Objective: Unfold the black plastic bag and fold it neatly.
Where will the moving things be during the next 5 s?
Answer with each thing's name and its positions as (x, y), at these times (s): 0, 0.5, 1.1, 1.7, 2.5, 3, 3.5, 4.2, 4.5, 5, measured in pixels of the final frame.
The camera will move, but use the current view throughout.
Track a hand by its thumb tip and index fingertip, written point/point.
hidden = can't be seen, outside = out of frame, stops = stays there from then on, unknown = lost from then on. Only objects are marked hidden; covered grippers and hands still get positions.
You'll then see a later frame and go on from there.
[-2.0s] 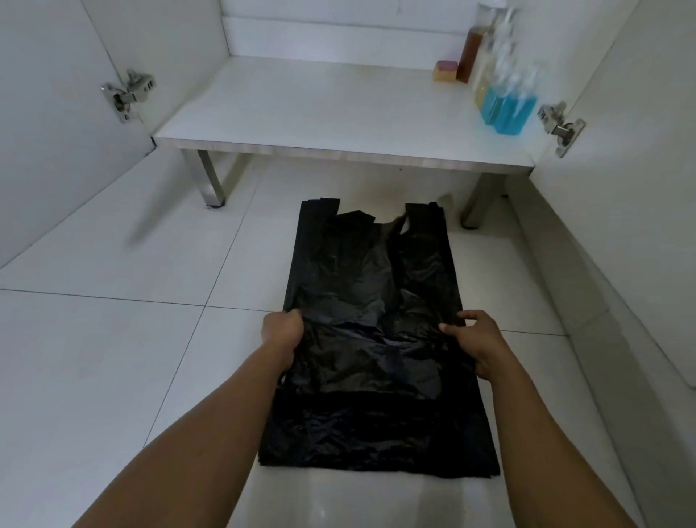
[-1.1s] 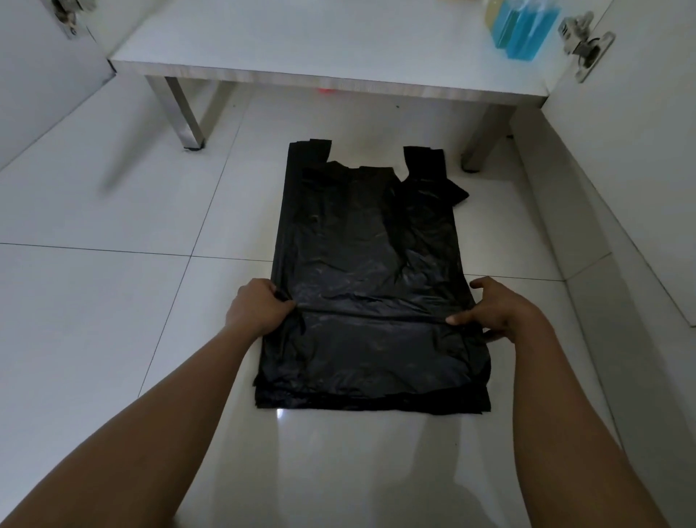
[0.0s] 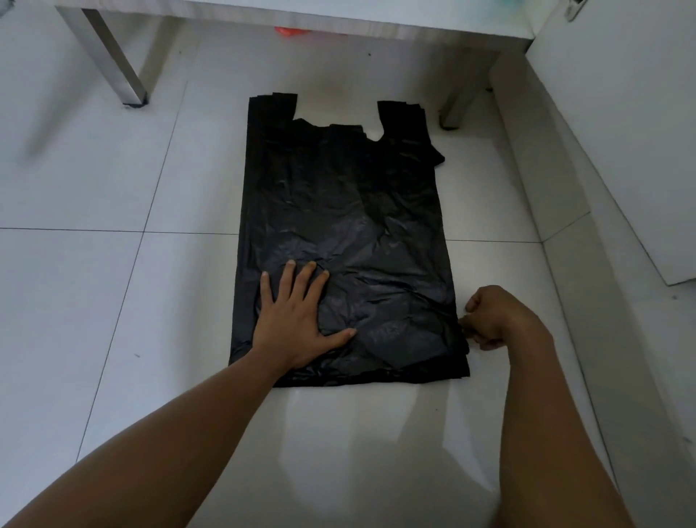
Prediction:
black plastic bags: (348, 250) (348, 252) (348, 251) (342, 251) (345, 244) (345, 235) (341, 234) (342, 219) (341, 223) (341, 228)
left hand: (354, 327)/(325, 272) (355, 330)/(324, 270) (358, 339)/(325, 269) (361, 340)/(325, 268) (340, 222)/(320, 196) (347, 235)/(317, 203) stops
right hand: (458, 328)/(465, 328) (431, 333)/(423, 297) (461, 325)/(477, 324) (428, 296)/(433, 289) (349, 208)/(344, 201) (383, 123)/(388, 119) (412, 156)/(422, 141) (419, 119)/(426, 109) (421, 97)/(417, 83) (389, 123)/(408, 128)

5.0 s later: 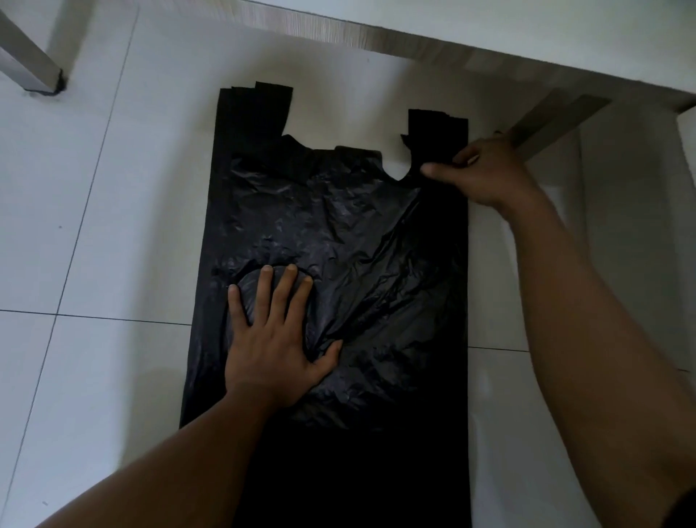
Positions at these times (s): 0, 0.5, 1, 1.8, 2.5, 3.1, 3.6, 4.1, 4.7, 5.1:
black plastic bags: (334, 321) (335, 321) (335, 322) (340, 326) (341, 322) (340, 321) (343, 326) (336, 340) (330, 361) (340, 360)
left hand: (338, 339)/(303, 278) (339, 338)/(303, 278) (338, 338)/(303, 278) (346, 345)/(302, 277) (346, 344)/(304, 274) (351, 349)/(303, 275) (353, 353)/(304, 275) (344, 348)/(306, 278) (239, 369)/(180, 341) (232, 367)/(203, 361)
right hand: (422, 170)/(448, 170) (426, 173)/(445, 159) (445, 125)/(470, 113) (316, 170)/(321, 152) (280, 147)/(277, 138) (349, 170)/(350, 149) (478, 237)/(496, 215) (384, 363)/(387, 341) (370, 367)/(380, 344) (449, 378)/(467, 363)

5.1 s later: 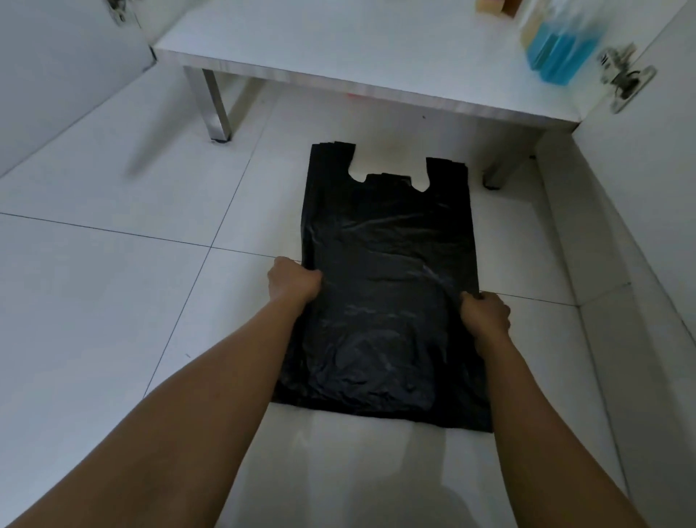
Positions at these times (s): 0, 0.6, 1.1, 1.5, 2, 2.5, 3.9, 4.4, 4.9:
black plastic bags: (387, 285) (375, 311) (373, 327) (372, 335) (374, 331) (372, 330) (374, 295) (371, 331) (369, 331)
left hand: (320, 274)/(299, 275) (310, 294)/(293, 294) (296, 275)/(261, 272) (322, 200)/(310, 180) (318, 186)/(337, 159) (318, 191)/(320, 182) (324, 182)/(322, 177) (309, 267)/(308, 258) (352, 229)/(341, 221)
right hand: (464, 296)/(478, 299) (458, 329)/(470, 336) (461, 291)/(486, 297) (448, 216)/(442, 198) (440, 214)/(432, 196) (451, 215)/(451, 209) (454, 211)/(463, 201) (449, 291)/(453, 281) (433, 242)/(433, 235)

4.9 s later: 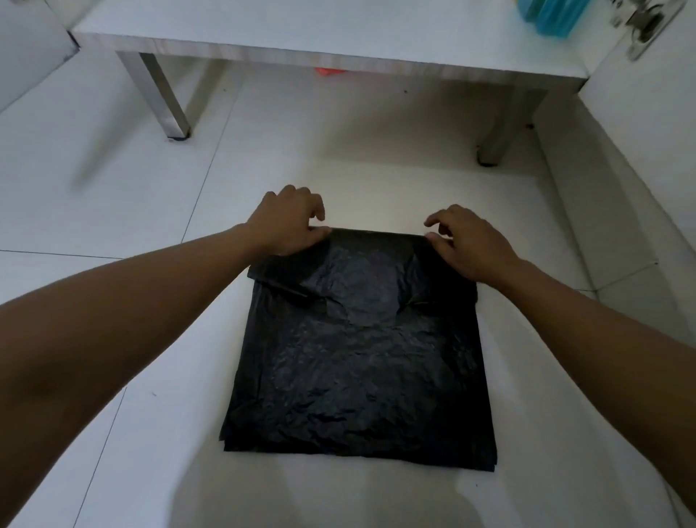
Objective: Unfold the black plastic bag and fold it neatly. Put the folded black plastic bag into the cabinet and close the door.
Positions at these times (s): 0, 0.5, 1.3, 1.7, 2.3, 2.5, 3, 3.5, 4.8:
black plastic bags: (362, 343) (359, 318) (366, 277) (366, 281) (364, 277) (371, 279) (371, 288) (361, 149) outside
left hand: (333, 228)/(319, 219) (316, 218)/(317, 212) (306, 287)/(307, 276) (340, 301)/(315, 295) (301, 235)/(246, 249) (307, 245)/(276, 256) (295, 266)/(285, 267) (256, 196)/(259, 184) (122, 8)/(125, 25)
right hand: (427, 234)/(426, 226) (433, 226)/(426, 223) (444, 305)/(443, 296) (425, 319)/(433, 307) (457, 263)/(477, 274) (447, 262)/(463, 273) (448, 283)/(453, 273) (466, 109)/(478, 73) outside/(197, 20)

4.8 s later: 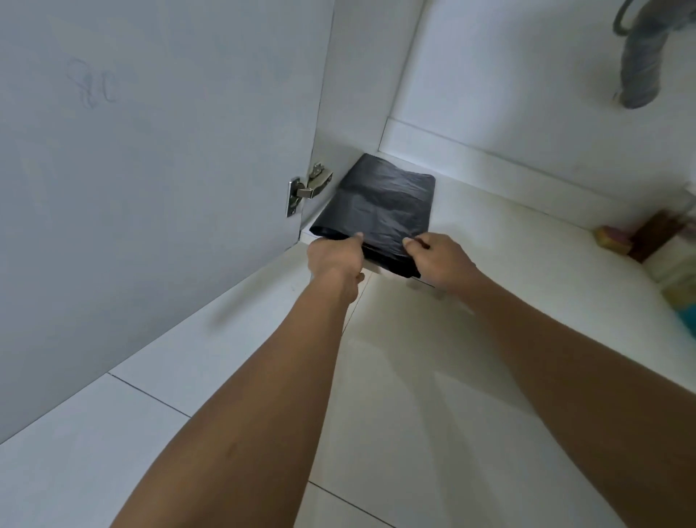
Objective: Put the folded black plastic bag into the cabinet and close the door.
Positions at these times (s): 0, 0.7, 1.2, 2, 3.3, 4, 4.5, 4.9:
black plastic bags: (378, 210) (402, 200) (402, 200) (402, 200) hidden hidden hidden hidden
light wood cabinet door: (147, 174) (147, 174) (120, 120) (370, 175) outside hidden hidden hidden
left hand: (357, 236)/(349, 244) (362, 223)/(339, 211) unknown
right hand: (403, 237)/(404, 252) (442, 248)/(430, 219) unknown

